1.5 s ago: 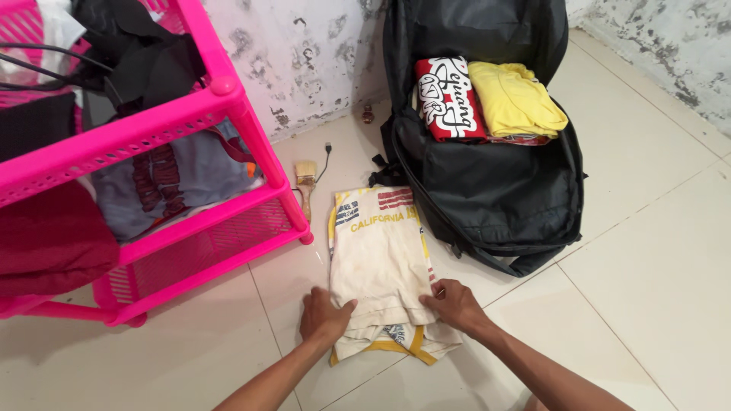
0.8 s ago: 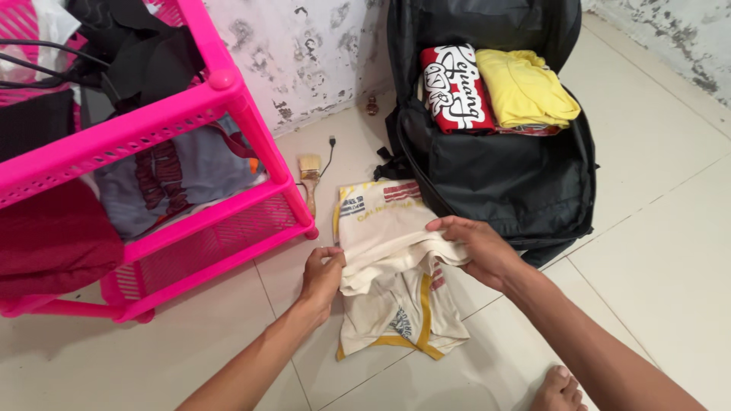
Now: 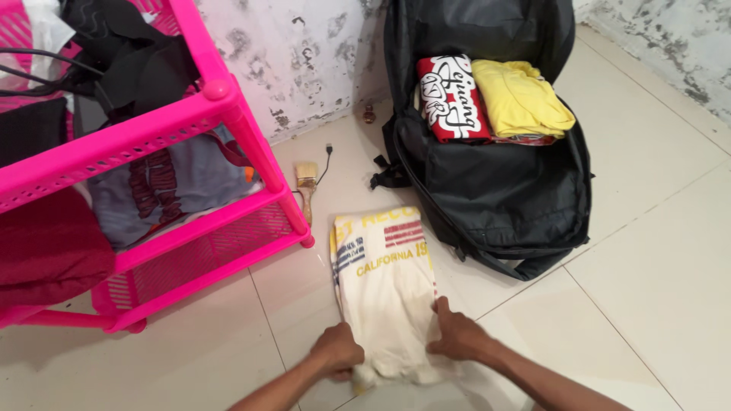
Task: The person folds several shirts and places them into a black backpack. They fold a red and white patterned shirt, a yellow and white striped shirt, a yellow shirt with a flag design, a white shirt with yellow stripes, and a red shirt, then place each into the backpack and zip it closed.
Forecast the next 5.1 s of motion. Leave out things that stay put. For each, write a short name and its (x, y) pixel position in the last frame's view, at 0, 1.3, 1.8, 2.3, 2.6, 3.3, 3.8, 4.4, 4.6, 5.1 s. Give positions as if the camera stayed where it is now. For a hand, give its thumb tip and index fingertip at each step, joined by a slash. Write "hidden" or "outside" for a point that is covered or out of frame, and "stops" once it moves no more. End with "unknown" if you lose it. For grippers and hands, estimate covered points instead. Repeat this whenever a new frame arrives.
white T-shirt with yellow collar and print: (386, 295) (395, 287) (394, 288) (395, 295) (398, 299) (397, 202) (378, 316) (384, 328) stops
left hand: (356, 349)/(351, 346) (346, 225)/(339, 216) (359, 233)/(346, 190) (363, 252)/(348, 198) (363, 244)/(368, 216) (346, 206)/(358, 190) (366, 385)/(366, 379) (371, 289)/(368, 272) (401, 250)/(407, 220) (410, 246)/(407, 239)
right hand: (428, 344)/(438, 308) (421, 215)/(423, 207) (402, 222)/(397, 190) (400, 244)/(403, 226) (407, 242)/(413, 225) (443, 208)/(455, 193) (434, 382)/(425, 367) (427, 288)/(434, 278) (428, 276)/(442, 264) (412, 270)/(424, 253)

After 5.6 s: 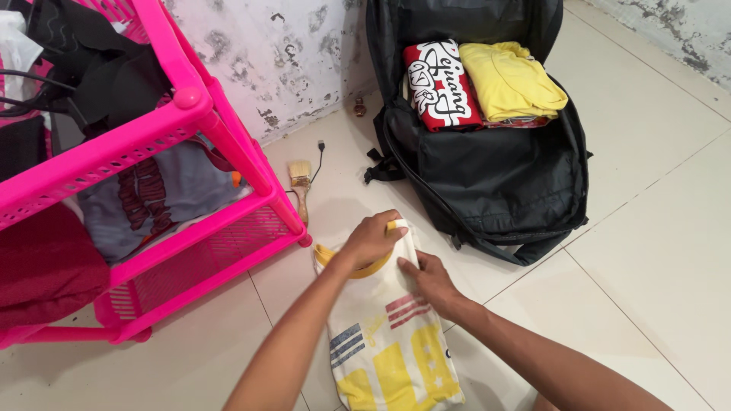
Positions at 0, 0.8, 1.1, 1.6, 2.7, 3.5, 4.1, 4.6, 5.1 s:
white T-shirt with yellow collar and print: (384, 320) (389, 324) (384, 324) (385, 313) (373, 290) (406, 385) (362, 204) (380, 275) (383, 279)
left hand: (403, 231)/(397, 224) (359, 267)/(348, 242) (337, 287)/(304, 269) (358, 311)/(356, 315) (351, 321)/(324, 312) (368, 378)/(362, 378) (337, 237)/(352, 202) (352, 320)/(366, 284) (343, 257)/(330, 261)
right hand: (399, 261)/(399, 262) (417, 273)/(425, 260) (416, 285)/(436, 267) (418, 295)/(418, 301) (413, 317)/(432, 272) (436, 373)/(439, 370) (411, 228)/(392, 210) (424, 325)/(403, 293) (413, 253)/(421, 237)

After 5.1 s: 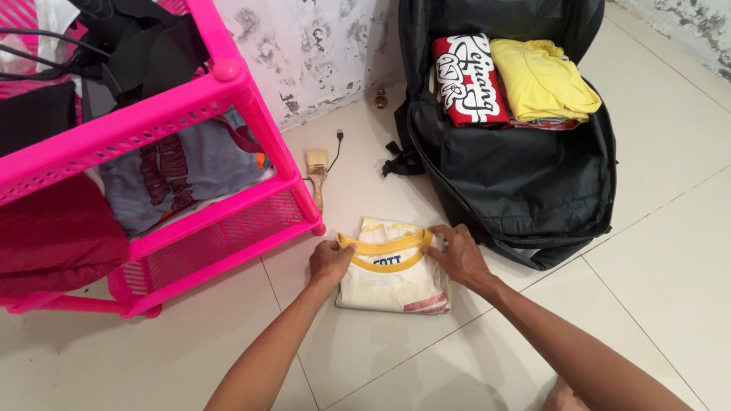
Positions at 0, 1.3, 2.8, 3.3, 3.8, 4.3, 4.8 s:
white T-shirt with yellow collar and print: (393, 271) (398, 266) (401, 262) (401, 264) (402, 264) (405, 258) (402, 255)
left hand: (354, 246)/(340, 248) (372, 250)/(351, 256) (369, 230)/(359, 226) (365, 229)/(354, 227) (363, 222)/(354, 223) (368, 218)/(359, 218) (407, 272)/(402, 236)
right hand: (426, 247)/(434, 232) (434, 245)/(438, 253) (442, 231)/(437, 227) (420, 234)/(427, 230) (444, 240)/(447, 234) (446, 234)/(446, 212) (406, 279)/(409, 241)

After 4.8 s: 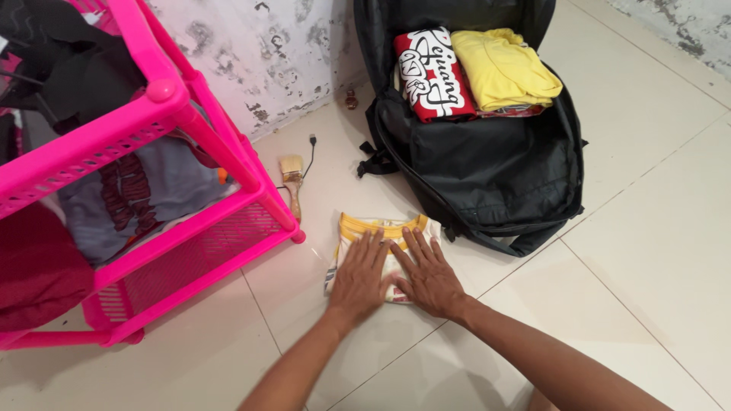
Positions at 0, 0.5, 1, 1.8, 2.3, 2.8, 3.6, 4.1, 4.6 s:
white T-shirt with yellow collar and print: (387, 258) (388, 261) (376, 267) (375, 252) (405, 185) (424, 191) (457, 162) (440, 163) (416, 153)
left hand: (393, 275)/(385, 240) (379, 262)/(364, 235) (380, 287)/(373, 304) (368, 255)/(346, 246) (421, 219)/(387, 166) (428, 154)/(389, 127) (488, 273)/(475, 220) (462, 168)/(429, 147) (416, 144)/(401, 143)
right hand: (394, 281)/(394, 243) (389, 262)/(403, 222) (381, 259)/(407, 241) (386, 257)/(406, 226) (415, 186)/(394, 174) (431, 175)/(415, 169) (474, 144)/(438, 156) (466, 147)/(434, 153) (427, 155)/(454, 124)

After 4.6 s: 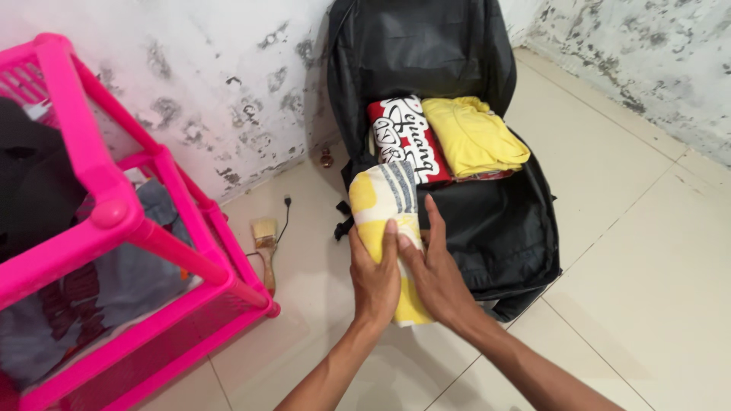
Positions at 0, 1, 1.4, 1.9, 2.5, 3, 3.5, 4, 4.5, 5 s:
white T-shirt with yellow collar and print: (391, 234) (475, 124) (472, 117) (459, 117) (459, 122) (461, 115) stops
left hand: (390, 226)/(374, 219) (436, 188)/(432, 176) (465, 158)/(447, 139) (474, 179)/(456, 152) (460, 197)/(443, 167) (451, 201)/(439, 173) (397, 247)/(395, 231) (248, 276)/(247, 259) (280, 274)/(277, 257) (237, 344)/(220, 349)
right hand: (403, 239)/(427, 200) (486, 102)/(505, 91) (475, 96)/(490, 77) (454, 93)/(469, 60) (449, 84)/(472, 50) (424, 120)/(439, 93) (389, 203)/(404, 155) (376, 223)/(395, 160) (376, 225)/(393, 162) (382, 233)/(392, 176)

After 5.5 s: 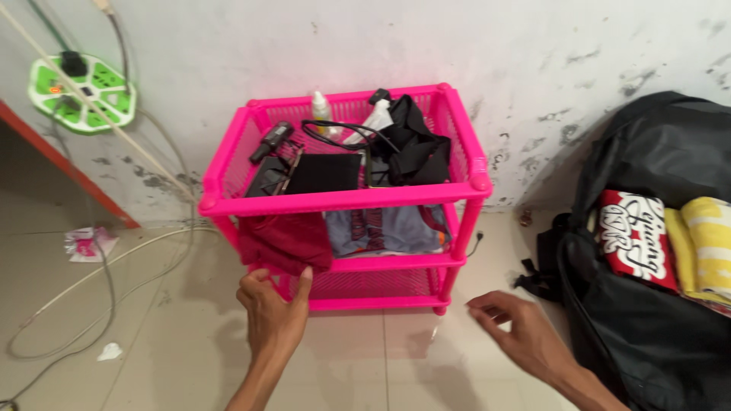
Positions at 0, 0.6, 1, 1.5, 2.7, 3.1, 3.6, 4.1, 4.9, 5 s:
dark red shirt: (284, 242) (286, 248) (296, 268) (371, 327) (601, 306) (678, 337) outside outside (602, 209) (587, 245)
black backpack: (657, 280) (657, 280) (657, 280) (657, 280) (657, 280) (657, 280) (658, 287) (644, 281) (601, 284) (602, 281)
left hand: (309, 272)/(262, 275) (291, 241)/(283, 269) (309, 283)/(302, 276) (408, 348)/(398, 336) (610, 352)/(563, 278) (683, 317)/(687, 319) (584, 244)/(537, 238) (568, 225)/(557, 234) (524, 250)/(521, 261) (519, 252)/(514, 259)
right hand: (473, 314)/(470, 308) (359, 287)/(356, 285) (344, 244)/(322, 266) (401, 303)/(393, 299) (602, 348)/(624, 306) outside/(720, 359) outside outside (608, 245)/(634, 205) (553, 253)/(573, 214)

